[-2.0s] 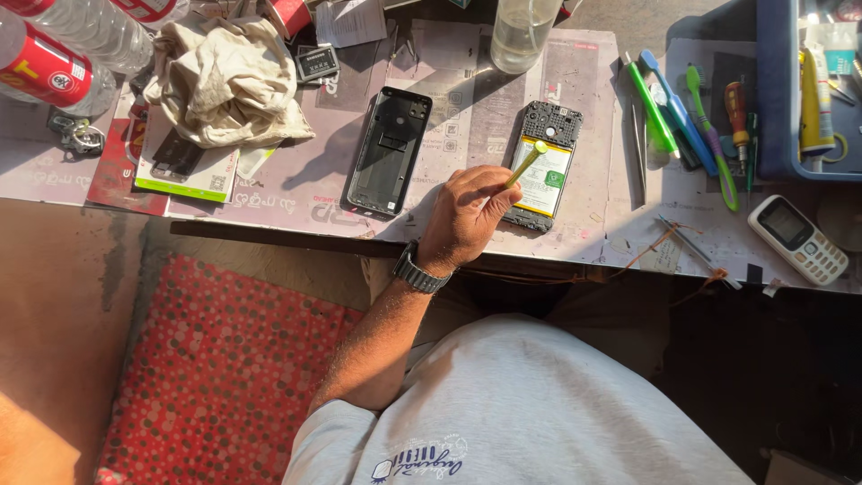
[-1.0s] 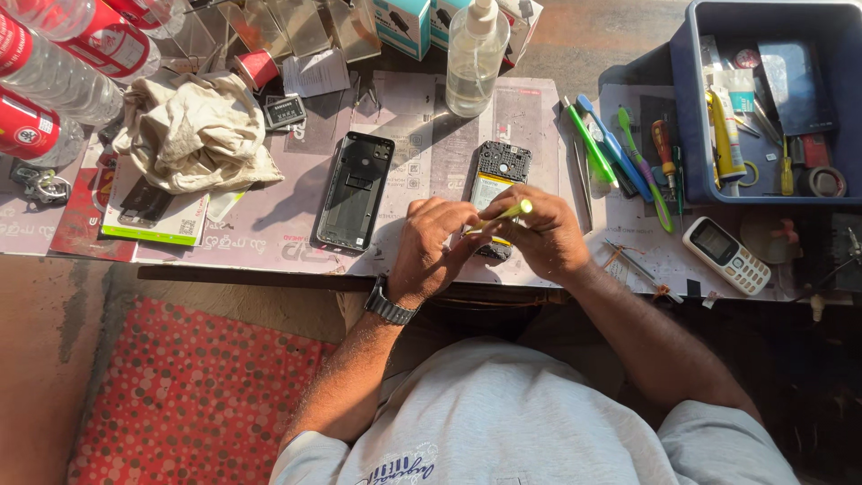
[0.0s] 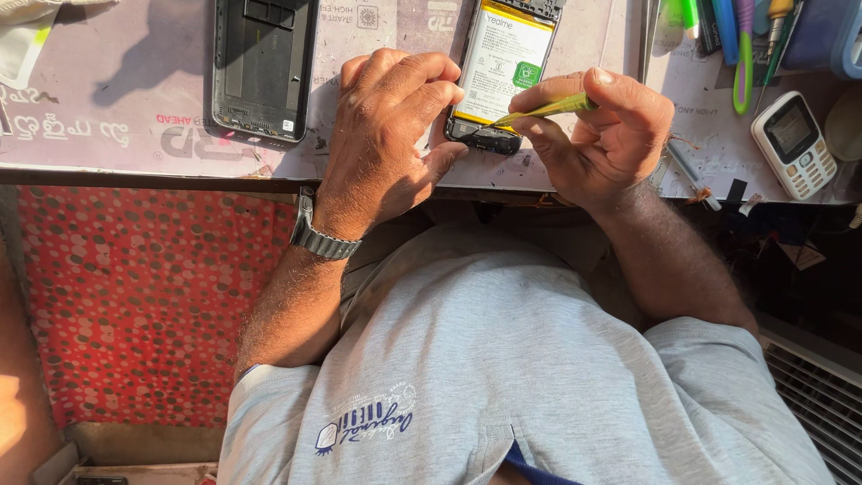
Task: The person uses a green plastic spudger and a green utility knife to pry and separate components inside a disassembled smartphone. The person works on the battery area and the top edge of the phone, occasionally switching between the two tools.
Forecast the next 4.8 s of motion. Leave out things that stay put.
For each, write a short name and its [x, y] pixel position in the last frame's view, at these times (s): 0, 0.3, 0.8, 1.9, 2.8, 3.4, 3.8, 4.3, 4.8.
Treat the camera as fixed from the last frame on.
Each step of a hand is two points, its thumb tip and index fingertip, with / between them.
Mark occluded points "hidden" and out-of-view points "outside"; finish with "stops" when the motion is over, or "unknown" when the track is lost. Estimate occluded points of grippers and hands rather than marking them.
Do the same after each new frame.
green precision screwdriver: [550, 108] [546, 105] [503, 130] [497, 125] [514, 121] [506, 120] [507, 121] [505, 118] [504, 110]
right hand: [533, 130]/[598, 76] [525, 127]/[596, 70] [494, 154]/[507, 114] [499, 144]/[501, 122] [511, 143]/[518, 111] [512, 136]/[514, 115] stops

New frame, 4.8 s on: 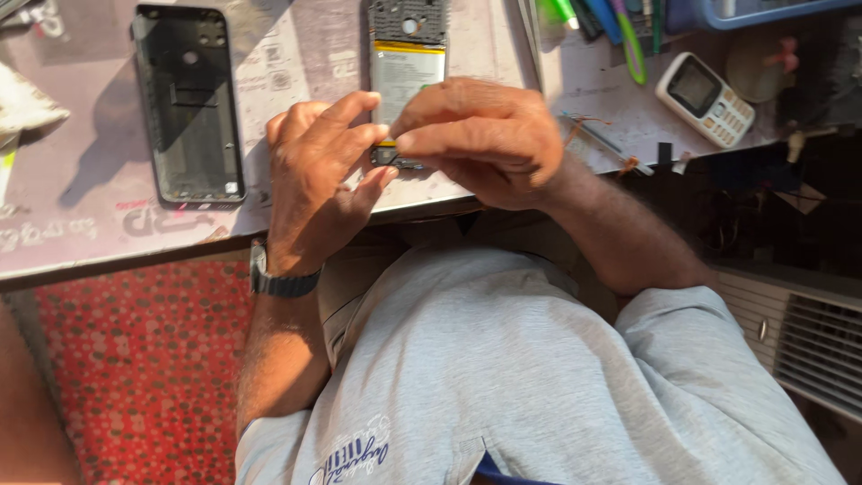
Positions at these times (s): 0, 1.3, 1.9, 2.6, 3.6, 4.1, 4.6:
green precision screwdriver: [399, 141] [425, 128] [455, 112] [461, 137] [462, 137] [443, 144] [452, 138]
left hand: [402, 175]/[383, 134] [410, 175]/[387, 129] [276, 125]/[276, 120] [397, 182]/[384, 130] [391, 168]/[386, 134] [392, 167]/[384, 133] [394, 164]/[390, 121]
right hand: [419, 162]/[403, 147] [445, 134]/[429, 97] [478, 108]/[494, 68] [467, 145]/[475, 114] [467, 140]/[474, 107] [441, 152]/[445, 132] [456, 153]/[453, 126]

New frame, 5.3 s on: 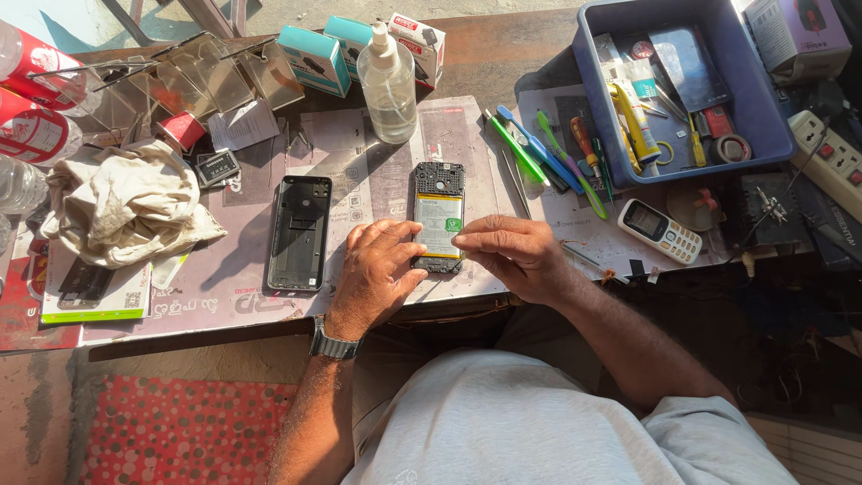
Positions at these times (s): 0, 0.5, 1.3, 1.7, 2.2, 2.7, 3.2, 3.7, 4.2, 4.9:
green precision screwdriver: [462, 249] [463, 253] [462, 250] [460, 247] [466, 247] [465, 245] [447, 239] [473, 234] [446, 255] [432, 252]
left hand: [425, 278]/[421, 251] [421, 276]/[419, 249] [424, 275]/[421, 250] [424, 276]/[421, 250] [424, 271]/[421, 245] [421, 276]/[419, 252] [439, 261]/[430, 261] [323, 254]/[317, 238] [427, 285]/[422, 255] [425, 283]/[419, 233]
right hand: [466, 262]/[459, 245] [468, 256]/[460, 241] [468, 258]/[457, 244] [469, 256]/[460, 244] [470, 247]/[461, 233] [467, 246]/[462, 232] [461, 236]/[461, 216] [482, 229]/[489, 207] [451, 258]/[454, 235] [437, 256]/[438, 235]

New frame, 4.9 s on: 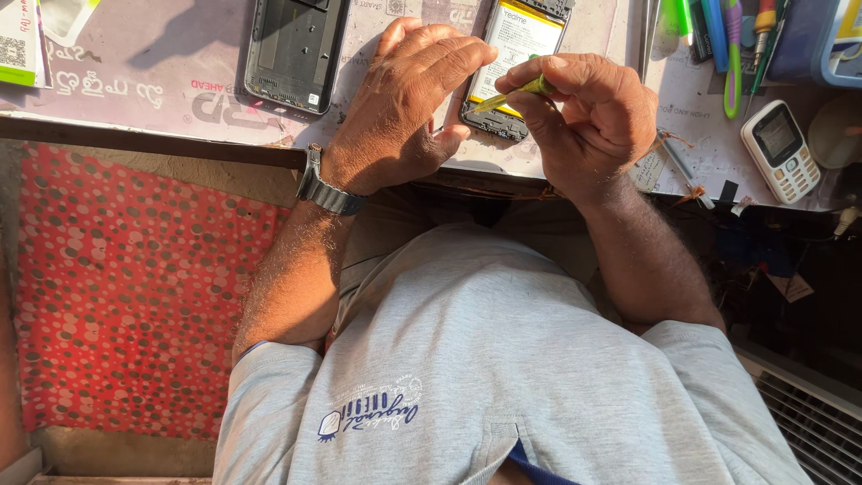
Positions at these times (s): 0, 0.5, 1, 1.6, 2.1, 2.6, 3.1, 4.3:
green precision screwdriver: [515, 93] [487, 109] hidden hidden hidden hidden hidden [485, 98]
left hand: [469, 132]/[490, 51] [467, 127]/[482, 84] [485, 117]/[505, 63] [481, 118]/[498, 64] [472, 117]/[495, 61] [472, 114]/[497, 70] [469, 114]/[491, 73] [456, 108]/[484, 75]
right hand: [516, 101]/[543, 66] [490, 119]/[498, 87] [477, 129]/[473, 92] [486, 117]/[489, 69] [483, 120]/[486, 72] [484, 122]/[482, 79] [489, 110]/[487, 73] [492, 102]/[491, 76]

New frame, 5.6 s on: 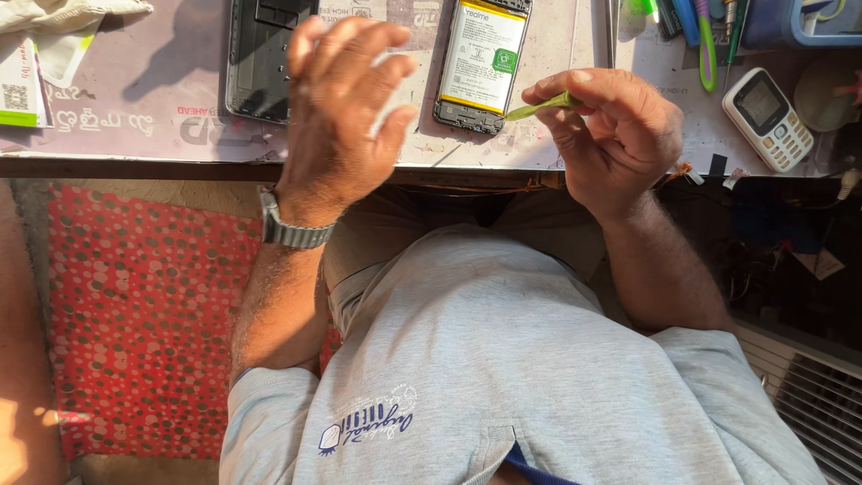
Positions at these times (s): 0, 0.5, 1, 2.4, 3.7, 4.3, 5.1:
green precision screwdriver: [541, 105] [532, 110] [523, 111] [519, 115] [509, 120] [515, 102] [514, 110]
left hand: [416, 107]/[412, 70] [457, 138]/[468, 100] [458, 137]/[468, 99] [438, 133]/[469, 94] [444, 133]/[468, 93] [464, 130]/[474, 85] [465, 133]/[475, 87]
right hand: [546, 110]/[571, 79] [534, 121]/[558, 86] [525, 113]/[540, 84] [516, 127]/[528, 96] [504, 133]/[513, 105] [517, 124]/[515, 98] [515, 126]/[513, 105]

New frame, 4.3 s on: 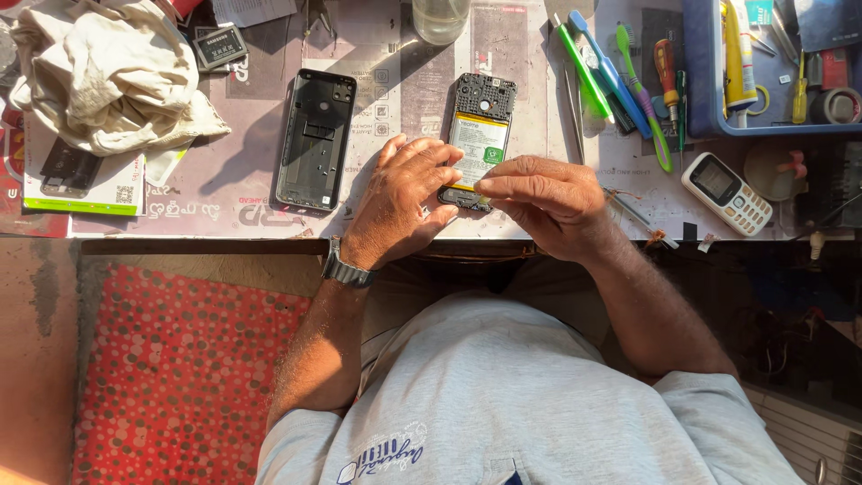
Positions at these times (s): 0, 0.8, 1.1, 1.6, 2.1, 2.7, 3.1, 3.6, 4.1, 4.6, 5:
green precision screwdriver: [482, 193] [483, 198] [481, 205] [480, 207] [489, 205] [496, 198] [538, 190] [516, 207] [518, 206] [508, 204] [495, 211]
left hand: [452, 213]/[457, 179] [454, 216]/[458, 181] [452, 218]/[456, 185] [451, 220]/[455, 188] [454, 223]/[457, 187] [470, 225]/[464, 207] [375, 189]/[380, 192] [442, 222]/[441, 189] [460, 229]/[464, 194] [469, 230]/[461, 196] [474, 226]/[460, 197]
right hand: [487, 208]/[482, 190] [485, 209]/[481, 195] [486, 214]/[481, 201] [482, 215]/[478, 202] [487, 209]/[485, 193] [505, 198]/[501, 180] [550, 187]/[562, 155] [528, 212]/[542, 188] [522, 210]/[535, 189] [497, 209]/[523, 194] [494, 216]/[501, 203]

